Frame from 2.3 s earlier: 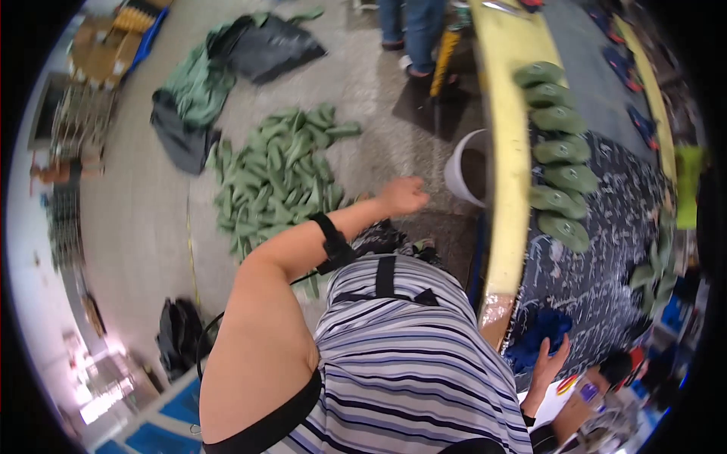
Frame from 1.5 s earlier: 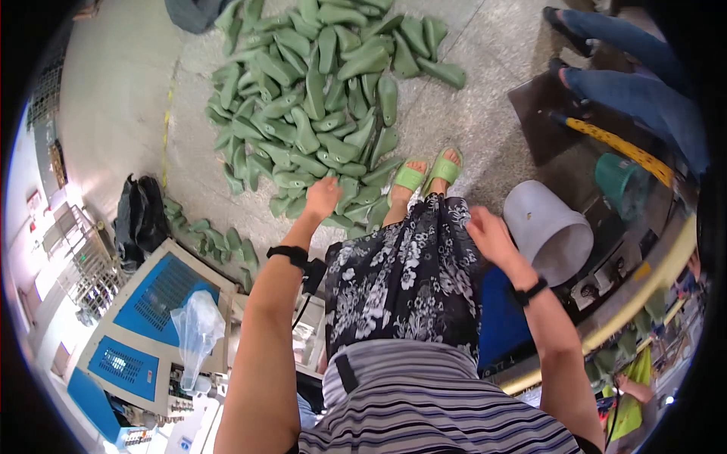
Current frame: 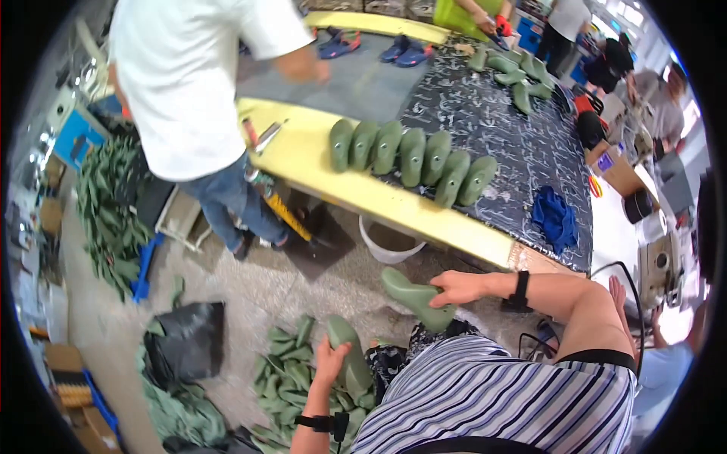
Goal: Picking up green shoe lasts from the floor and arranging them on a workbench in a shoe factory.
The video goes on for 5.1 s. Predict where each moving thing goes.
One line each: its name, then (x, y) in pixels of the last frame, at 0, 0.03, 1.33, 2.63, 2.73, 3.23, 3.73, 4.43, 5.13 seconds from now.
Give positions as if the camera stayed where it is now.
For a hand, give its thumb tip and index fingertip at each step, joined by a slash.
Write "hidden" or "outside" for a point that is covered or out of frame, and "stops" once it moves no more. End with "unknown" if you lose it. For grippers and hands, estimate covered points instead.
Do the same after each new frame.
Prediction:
green shoe last: (412, 155) (412, 155) (412, 155) (412, 155) (412, 155) (414, 155) (408, 152) (372, 151) (372, 151)
green shoe last: (436, 157) (436, 157) (436, 157) (436, 157) (436, 157) (436, 157) (436, 157) (438, 155) (416, 153)
green shoe last: (452, 178) (452, 178) (452, 178) (452, 178) (452, 178) (452, 178) (452, 178) (455, 175) (438, 164)
green shoe last: (350, 355) (354, 348) (492, 200) (500, 190) (504, 193) (503, 199) stops
green shoe last: (417, 300) (426, 294) (519, 200) (513, 203) (512, 207) (516, 207) (517, 205) (519, 203) (521, 200)
blue cloth: (554, 218) (554, 218) (581, 235) stops
left hand: (345, 344)/(341, 334) (353, 340)/(348, 329) (517, 227)/(504, 205) (513, 213)/(505, 188) (512, 207)/(503, 185) (410, 154)/(389, 149) (405, 166)/(388, 162) (448, 176)/(429, 160) (435, 178)/(418, 171)
right hand: (428, 306)/(434, 297) (440, 300)/(446, 293) (579, 242)/(586, 229) (506, 203)/(500, 188) (507, 202)/(501, 186) stops

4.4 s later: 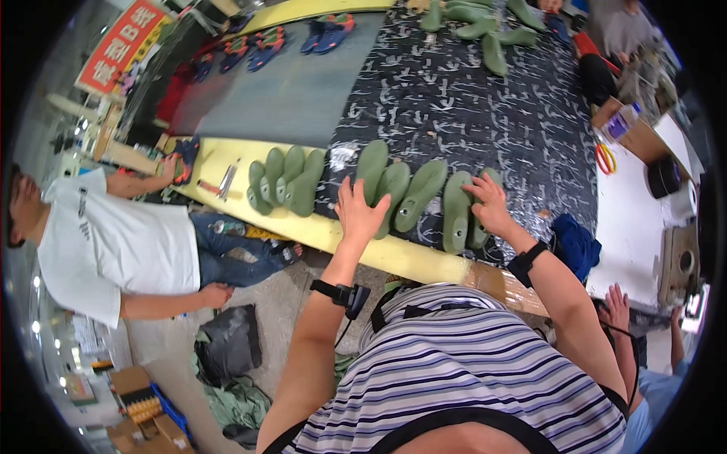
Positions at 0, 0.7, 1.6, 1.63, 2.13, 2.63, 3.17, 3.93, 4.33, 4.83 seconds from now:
green shoe last: (370, 173) (349, 173) (328, 177) stops
green shoe last: (390, 195) (373, 182) (351, 184) stops
green shoe last: (420, 194) (420, 194) (375, 190) stops
green shoe last: (457, 211) (457, 211) (457, 211) (457, 211) (450, 207) (423, 201) (413, 192) (413, 198) stops
green shoe last: (483, 210) (486, 208) (487, 210) (488, 209) (481, 217) (490, 121) (467, 54) stops
left hand: (381, 198)/(359, 183) (371, 200)/(352, 195) (422, 199)/(413, 176) (440, 204)/(430, 179) (452, 238)/(448, 215) (428, 232)/(425, 208) (423, 221)/(416, 196) (374, 362)/(372, 364) (399, 393)/(402, 393) (353, 386)/(356, 386)
right hand: (477, 208)/(466, 187) (473, 207)/(464, 187) (467, 205)/(460, 189) (467, 204)/(460, 189) (479, 184)/(489, 179) (495, 153)/(492, 157) (445, 93)/(441, 95) (400, 288)/(399, 285) (377, 314)/(380, 311) (327, 316)/(327, 313)

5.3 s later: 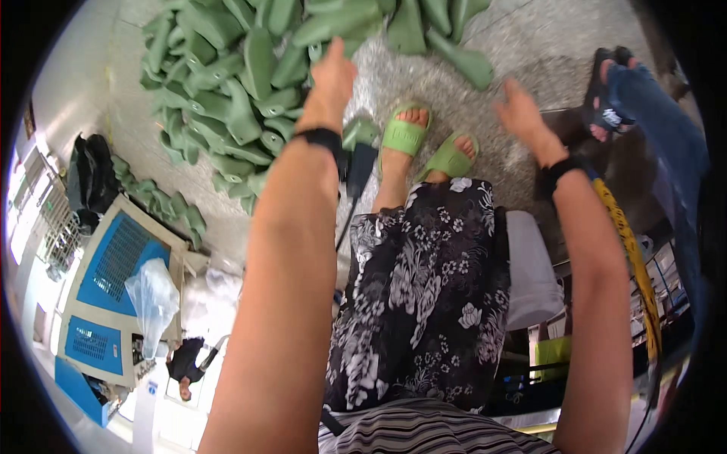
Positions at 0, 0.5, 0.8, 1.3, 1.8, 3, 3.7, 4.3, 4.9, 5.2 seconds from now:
green shoe last: (337, 23) (365, 41) (396, 191) outside outside hidden hidden hidden hidden hidden
green shoe last: (462, 59) (461, 98) (500, 197) (507, 409) outside hidden hidden hidden hidden hidden
green shoe last: hidden hidden hidden hidden hidden outside outside (441, 17) (470, 112) (474, 383)
green shoe last: (406, 27) (406, 27) (406, 27) (406, 27) (406, 27) (406, 27) (406, 27) (414, 51) (525, 189) (527, 407)
left hand: (341, 41)/(344, 57) (339, 18)/(335, 31) (373, 134)/(392, 137) (496, 436)/(466, 412) outside/(495, 444) (421, 389)/(430, 373) (362, 86)/(355, 76) (431, 9)/outside (467, 125)/(466, 100) (498, 380)/(503, 339)
right hand: (496, 101)/(503, 82) (456, 110)/(479, 93) (491, 213)/(508, 180) (492, 422)/(511, 381) outside/(448, 442) (454, 449)/(463, 443) (450, 98)/(456, 98) (414, 64)/(428, 57) (518, 202)/(499, 191) (516, 408)/(513, 369)

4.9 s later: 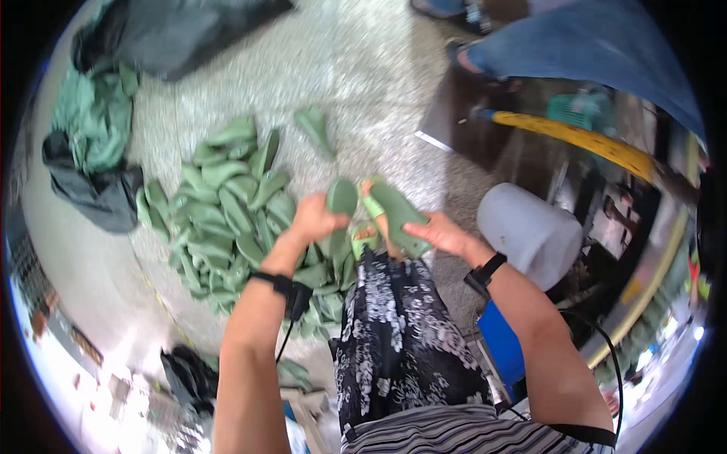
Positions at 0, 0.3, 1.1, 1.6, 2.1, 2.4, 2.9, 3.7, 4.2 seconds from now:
green shoe last: (338, 213) (380, 354) (586, 417) (612, 356) stops
green shoe last: (400, 218) (510, 358) (593, 425) (607, 368) (604, 350) (602, 349) hidden hidden hidden
left hand: (343, 221)/(338, 205) (386, 343)/(381, 321) (597, 415)/(600, 398) (603, 365)/(611, 353) (593, 388)/(606, 372) (532, 397)/(537, 381) (350, 381)/(347, 378) (307, 258)/(306, 252) (229, 188)/(221, 175)
right hand: (406, 227)/(409, 224) (505, 355)/(492, 327) (586, 417)/(583, 412) (601, 367)/(586, 363) (610, 348)/(601, 341) (603, 349)/(593, 352) (631, 396)/(626, 394) (380, 148)/(369, 145) (322, 140)/(314, 136)

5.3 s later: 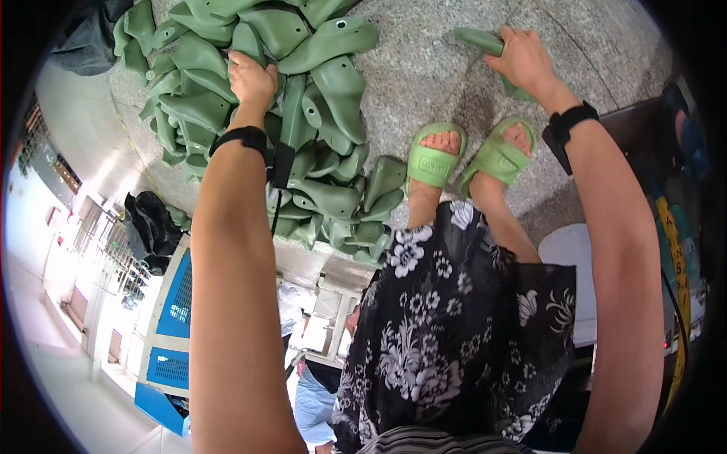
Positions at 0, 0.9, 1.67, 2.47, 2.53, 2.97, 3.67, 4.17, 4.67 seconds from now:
green shoe last: (250, 51) (278, 63) outside outside outside (505, 437) (526, 436) stops
green shoe last: (495, 54) (536, 210) outside outside outside (497, 434) (518, 433) hidden hidden
left hand: (270, 68)/(238, 57) (293, 81)/(260, 71) outside/(423, 442) outside outside (505, 452)/(504, 445) outside (381, 383)/(377, 374) (323, 352)/(325, 343)
right hand: (493, 55)/(504, 36) (527, 208)/(527, 200) outside outside outside (501, 438)/(507, 429) (516, 431)/(519, 425) outside outside

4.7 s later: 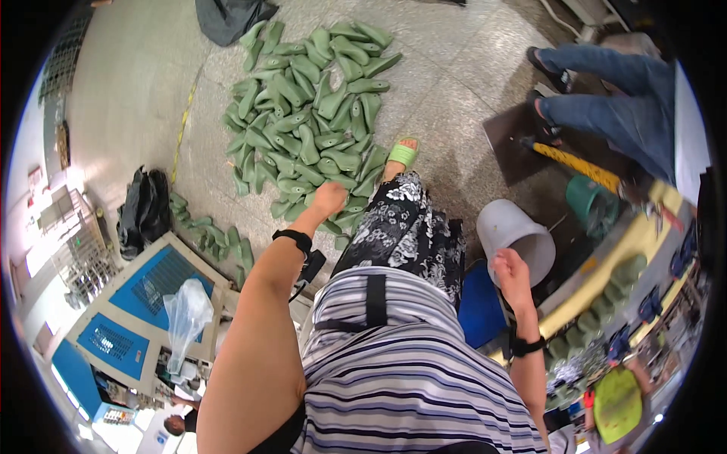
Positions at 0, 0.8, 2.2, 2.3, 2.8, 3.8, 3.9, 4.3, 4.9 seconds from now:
green shoe last: hidden hidden (337, 75) (345, 72) (417, 156) (509, 342) (511, 343) (509, 363) (497, 369)
green shoe last: hidden (369, 118) (420, 116) (430, 110) (516, 239) (480, 427) (472, 417) (480, 406) (532, 410)
left hand: (343, 195)/(344, 196) (357, 123)/(356, 122) (343, 81)/(334, 73) (354, 78)/(350, 78) (429, 149)/(424, 157) (521, 344)/(504, 339) (522, 346)/(506, 339) (517, 368)/(505, 359) (505, 373)/(494, 363)
right hand: (499, 258)/(499, 253) (372, 111)/(365, 105) (414, 113)/(419, 113) (428, 105)/(426, 112) (528, 233)/(502, 214) (473, 441)/(474, 437) (465, 427)/(466, 422) (465, 412)/(472, 405) (522, 410)/(526, 404)

